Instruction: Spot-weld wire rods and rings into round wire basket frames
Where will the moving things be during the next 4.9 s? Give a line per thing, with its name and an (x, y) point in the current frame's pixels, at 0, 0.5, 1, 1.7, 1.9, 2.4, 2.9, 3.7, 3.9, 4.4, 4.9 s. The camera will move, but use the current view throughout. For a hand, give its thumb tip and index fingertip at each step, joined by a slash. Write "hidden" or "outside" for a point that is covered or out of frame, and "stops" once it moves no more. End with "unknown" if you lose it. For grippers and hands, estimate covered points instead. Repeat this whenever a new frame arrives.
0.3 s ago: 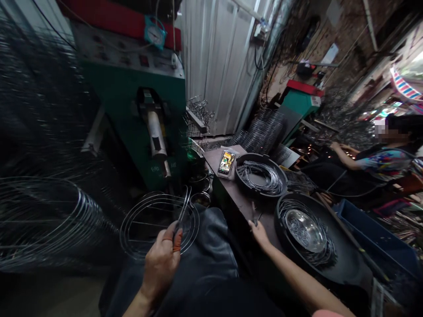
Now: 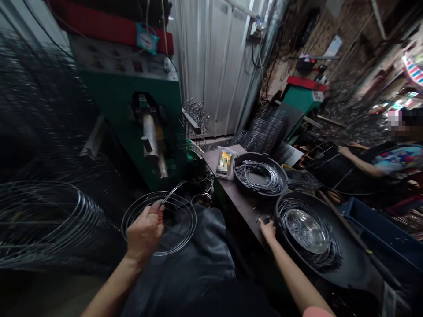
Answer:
round wire basket frame with handle: (160, 222) (184, 245) (167, 262) (182, 252) (182, 253) (178, 252) (179, 250) (178, 239) (177, 239) (180, 238) (172, 235)
left hand: (163, 210)/(161, 202) (159, 201)/(169, 187) (128, 166)/(134, 164) (154, 194)/(158, 194) (153, 194)/(157, 197) (152, 191)/(154, 195) (149, 194)/(156, 192) (147, 184)/(153, 180) (148, 184)/(153, 181) (150, 183)/(155, 184) (148, 179)/(150, 183)
right hand: (260, 219)/(270, 223) (238, 198)/(240, 183) (189, 165)/(184, 162) (181, 189)/(179, 186) (183, 190)/(180, 189) (177, 185)/(179, 189) (182, 188)/(178, 187) (178, 177)/(176, 177) (177, 177)/(176, 177) (176, 177)/(177, 178) (173, 176)/(175, 178)

